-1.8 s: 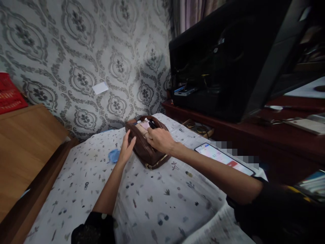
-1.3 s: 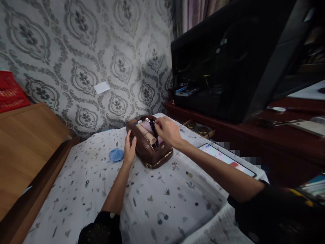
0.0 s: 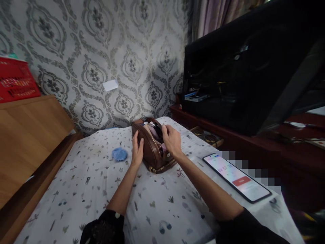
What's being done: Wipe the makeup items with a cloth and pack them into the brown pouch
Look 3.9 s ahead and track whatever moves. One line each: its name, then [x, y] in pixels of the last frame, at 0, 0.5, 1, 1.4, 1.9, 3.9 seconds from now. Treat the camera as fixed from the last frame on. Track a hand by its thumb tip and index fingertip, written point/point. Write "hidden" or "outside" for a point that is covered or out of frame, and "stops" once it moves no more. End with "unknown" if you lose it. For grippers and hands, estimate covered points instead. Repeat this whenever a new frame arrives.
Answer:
left hand: [141, 138]/[138, 131] [141, 138]/[138, 131] [140, 139]/[138, 132] [129, 125]/[132, 127] unknown
right hand: [162, 126]/[160, 130] [145, 139]/[153, 129] [141, 135]/[146, 125] [143, 135]/[145, 128] [142, 135]/[145, 129] unknown

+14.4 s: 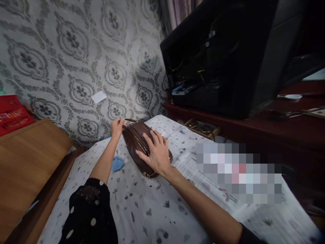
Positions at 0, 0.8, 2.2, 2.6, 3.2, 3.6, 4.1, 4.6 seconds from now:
left hand: [124, 118]/[125, 122] [137, 116]/[135, 119] unknown
right hand: [137, 149]/[143, 134] [140, 149]/[141, 138] [145, 147]/[154, 132] [146, 147]/[147, 137] [145, 146]/[148, 134] [144, 147]/[148, 134] [161, 139]/[159, 133] [158, 139]/[158, 132]

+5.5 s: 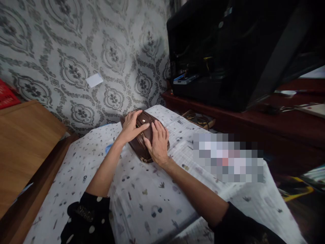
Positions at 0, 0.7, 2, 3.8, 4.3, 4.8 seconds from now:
left hand: [146, 124]/[143, 112] [124, 107]/[125, 113] unknown

